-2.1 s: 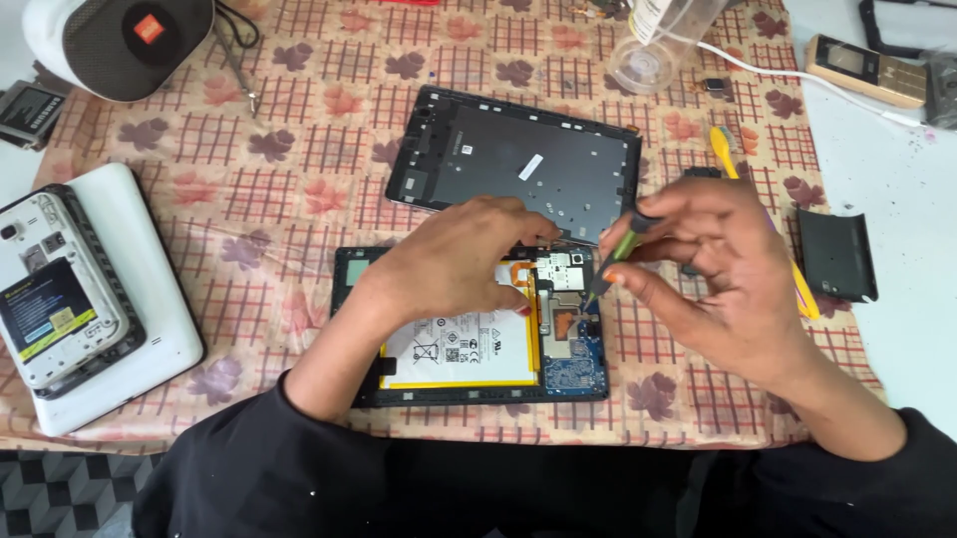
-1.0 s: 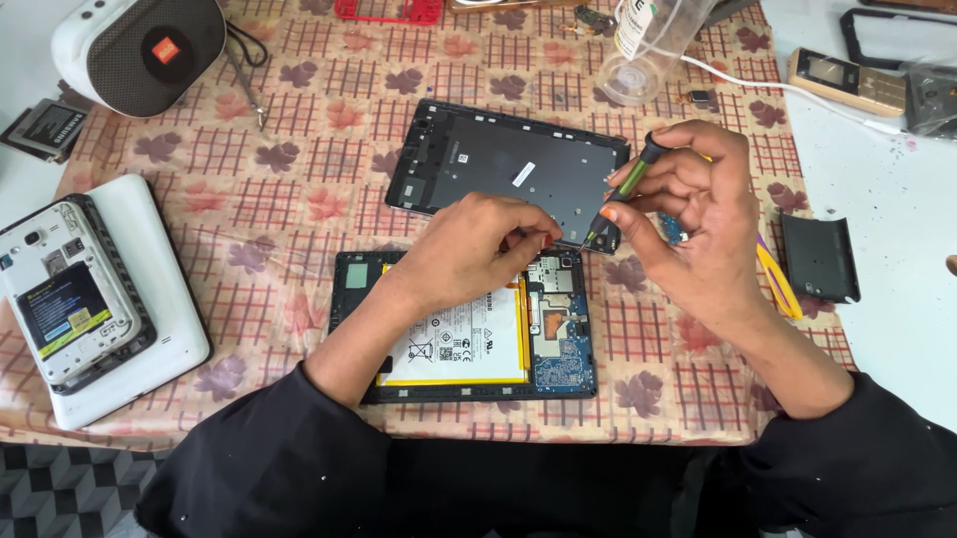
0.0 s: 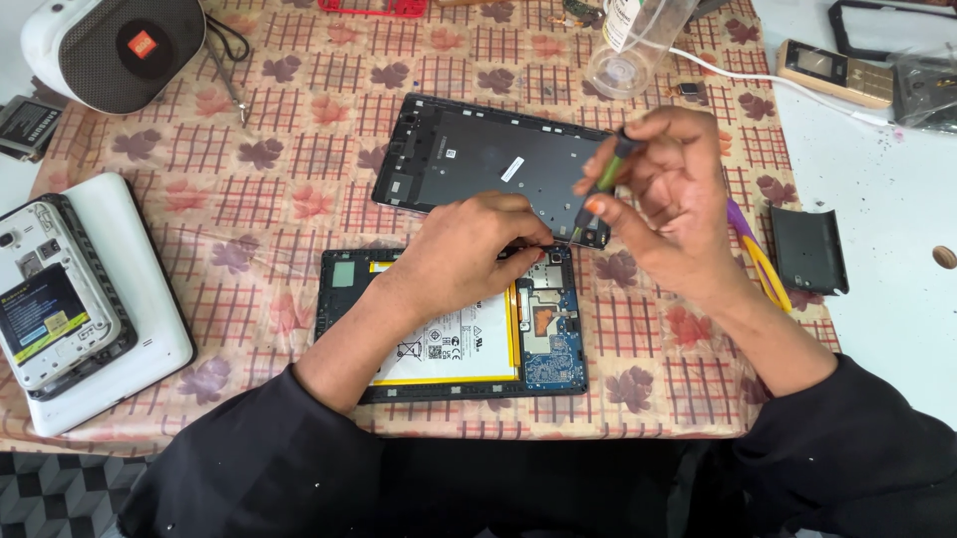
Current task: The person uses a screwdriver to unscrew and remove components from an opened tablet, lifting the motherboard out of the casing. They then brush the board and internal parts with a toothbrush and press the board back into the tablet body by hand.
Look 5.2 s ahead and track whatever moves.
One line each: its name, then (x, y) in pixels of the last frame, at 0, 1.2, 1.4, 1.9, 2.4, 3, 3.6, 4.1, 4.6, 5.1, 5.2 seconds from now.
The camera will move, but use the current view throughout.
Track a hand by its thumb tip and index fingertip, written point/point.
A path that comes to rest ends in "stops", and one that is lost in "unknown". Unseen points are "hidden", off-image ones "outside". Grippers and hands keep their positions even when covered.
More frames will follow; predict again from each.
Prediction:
black and green precision screwdriver: (601, 190) (669, 191) (684, 194) (696, 209) (716, 216) (803, 203) (832, 186) (790, 213) (767, 231) (757, 233) (753, 233)
left hand: (538, 259)/(540, 248) (596, 252)/(598, 245) (608, 252)/(610, 246) (615, 269)/(617, 260) (642, 278)/(645, 266) (674, 286)/(670, 286) (694, 273)/(701, 262) (698, 217)/(678, 202) (645, 216)/(690, 187) (643, 216)/(667, 202) (646, 215)/(666, 203)
right hand: (587, 197)/(626, 125) (664, 200)/(711, 132) (670, 207)/(729, 145) (681, 223)/(744, 160) (713, 226)/(778, 170) (785, 210)/(884, 150) (822, 195)/(926, 132) (771, 224)/(865, 169) (748, 244)/(841, 193) (735, 247)/(826, 191) (724, 248)/(816, 186)

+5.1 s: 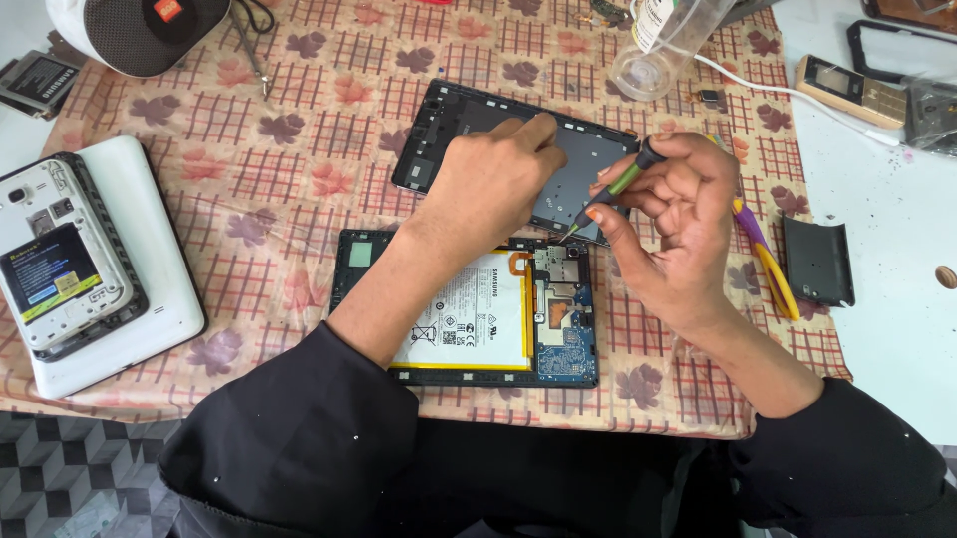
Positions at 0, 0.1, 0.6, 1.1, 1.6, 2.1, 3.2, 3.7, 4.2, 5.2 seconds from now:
black and green precision screwdriver: (609, 193) (604, 192) (599, 196) (616, 195) (620, 198) (617, 203) (619, 194) (619, 198) (677, 167) (595, 207)
left hand: (528, 179)/(549, 165) (530, 178)/(547, 166) (541, 213)/(555, 197) (543, 247)/(548, 234) (545, 250)/(551, 239) (546, 251)/(551, 241) (553, 244)/(556, 241) (555, 246)/(562, 243) (563, 248)/(555, 243) (525, 233)/(521, 225)
right hand: (596, 208)/(660, 150) (587, 209)/(650, 144) (581, 211)/(639, 145) (598, 206)/(661, 141) (600, 211)/(663, 142) (585, 222)/(664, 148) (607, 208)/(659, 149) (605, 212)/(666, 153) (662, 179)/(755, 126) (583, 231)/(637, 172)

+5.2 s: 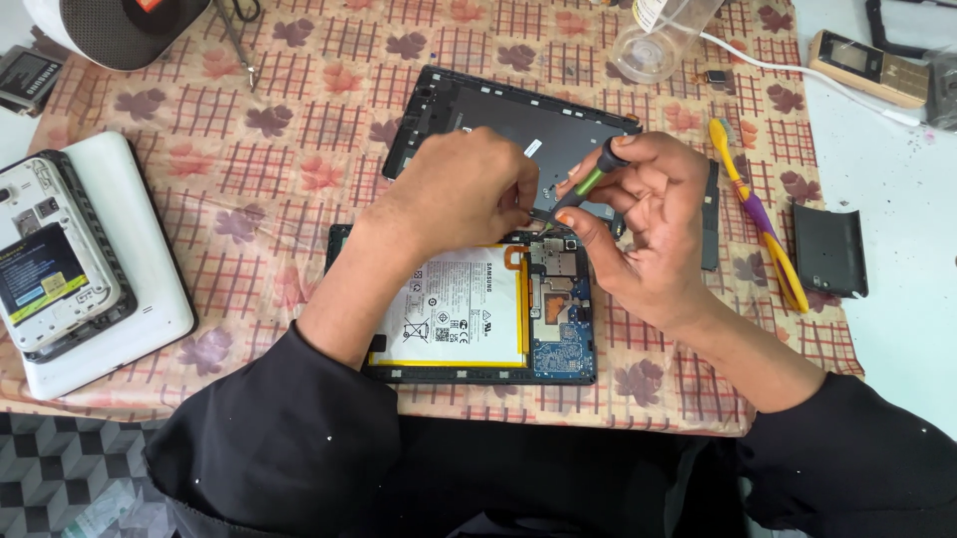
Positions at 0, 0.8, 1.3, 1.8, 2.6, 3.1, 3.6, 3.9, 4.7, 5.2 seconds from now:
black and green precision screwdriver: (579, 190) (578, 185) (562, 176) (556, 180) (550, 180) (559, 179) (568, 175) (562, 191) (582, 168) (602, 177)
left hand: (511, 219)/(507, 210) (506, 221)/(515, 223) (502, 222)/(509, 220) (498, 221)/(508, 220) (502, 223)/(508, 220) (503, 223)/(509, 222) (503, 223)/(509, 222) (503, 224)/(504, 217) (517, 233)/(519, 229) (543, 174)/(564, 125)
right hand: (568, 216)/(620, 152) (559, 205)/(621, 143) (547, 187)/(593, 121) (551, 196)/(587, 131) (541, 221)/(577, 139) (561, 210)/(593, 122) (570, 192)/(604, 122) (562, 213)/(592, 146) (576, 181)/(635, 118) (594, 194)/(655, 128)

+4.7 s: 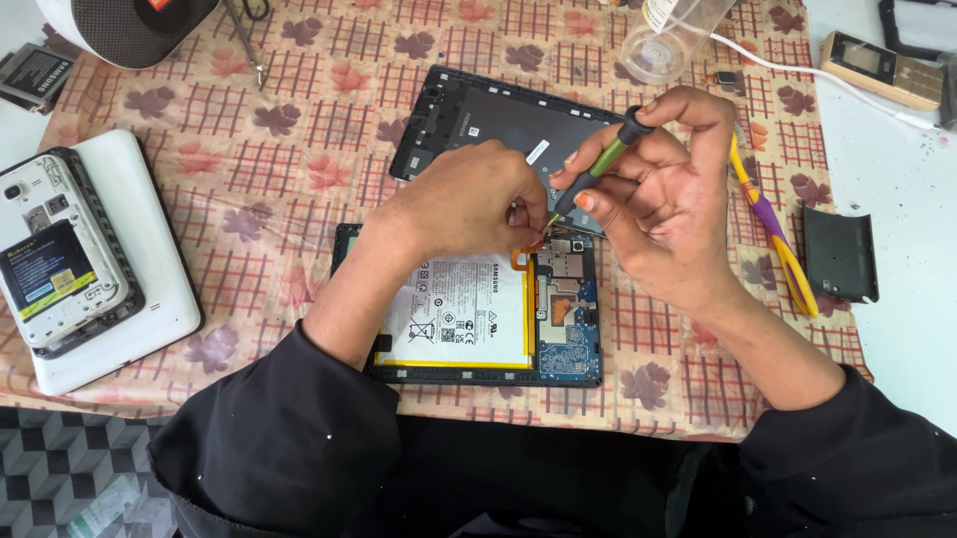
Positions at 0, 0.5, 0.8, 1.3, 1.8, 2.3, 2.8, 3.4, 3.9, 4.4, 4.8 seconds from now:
black and green precision screwdriver: (592, 173) (612, 182) (601, 190) (603, 192) (603, 196) (592, 199) (593, 198) (604, 193) (604, 197) (607, 193) (611, 198)
left hand: (525, 237)/(527, 233) (552, 178)/(574, 129) (545, 168)/(563, 136) (528, 192)/(531, 186) (543, 219)/(542, 216) (530, 232)/(533, 231) (531, 232)/(535, 231) (531, 232)/(533, 233) (536, 239)/(541, 234) (550, 251)/(558, 244) (549, 250)/(557, 244)
right hand: (586, 186)/(646, 124) (604, 199)/(667, 134) (595, 213)/(645, 150) (585, 216)/(639, 148) (584, 210)/(645, 135) (588, 240)/(635, 156) (591, 226)/(636, 152) (600, 210)/(648, 142) (595, 211)/(640, 148) (595, 208)/(649, 141) (609, 210)/(664, 159)

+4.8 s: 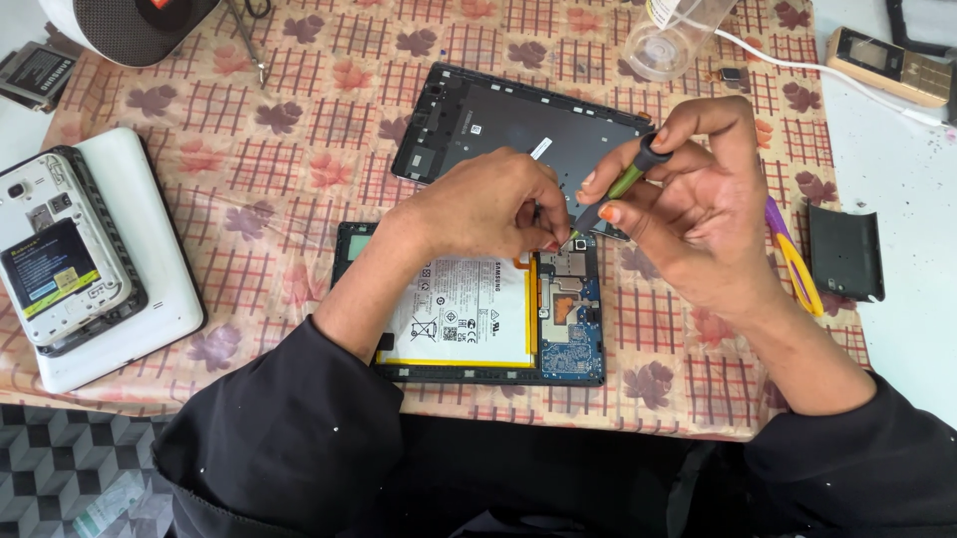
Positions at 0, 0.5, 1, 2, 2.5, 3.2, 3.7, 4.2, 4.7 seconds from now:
black and green precision screwdriver: (612, 194) (629, 181) (613, 194) (582, 213) (575, 221) (596, 219) (591, 211) (583, 229) (582, 225)
left hand: (549, 247)/(557, 241) (553, 246)/(553, 242) (560, 160)/(585, 120) (547, 183)/(556, 171) (548, 192)/(554, 176) (540, 194)/(548, 184) (543, 198)/(551, 187) (542, 213)/(552, 203) (531, 265)/(539, 253)
right hand: (609, 207)/(664, 155) (632, 176)/(706, 113) (611, 202)/(677, 141) (564, 229)/(621, 156) (575, 246)/(605, 183) (582, 226)/(641, 160) (570, 227)/(638, 150) (577, 265)/(632, 182) (582, 256)/(637, 180)

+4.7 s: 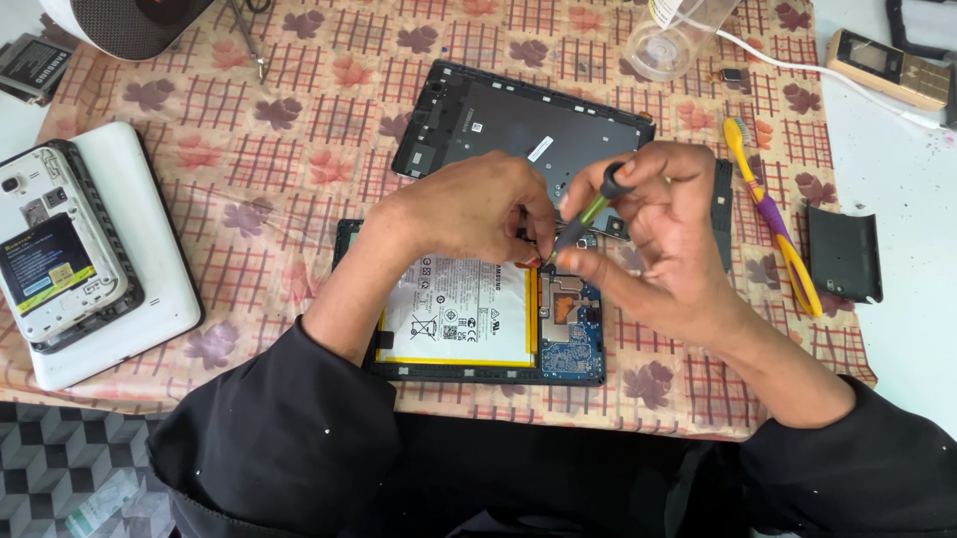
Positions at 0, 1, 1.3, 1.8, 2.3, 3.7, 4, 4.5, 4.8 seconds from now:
black and green precision screwdriver: (580, 223) (692, 145) (675, 154) (689, 151) (658, 183) (604, 269) (606, 268) (595, 281) (604, 283)
left hand: (528, 263)/(536, 251) (536, 269)/(533, 261) (537, 275)/(535, 262) (555, 206)/(549, 183) (546, 158)/(533, 148) (552, 285)/(565, 254) (555, 289)/(567, 256) (546, 265)/(559, 235) (542, 286)/(549, 267)
right hand: (580, 253)/(636, 178) (681, 153)/(787, 93) (672, 161)/(753, 105) (676, 160)/(767, 114) (656, 191)/(725, 135) (596, 294)/(656, 223) (600, 289)/(663, 221) (590, 310)/(630, 252) (607, 294)/(647, 246)

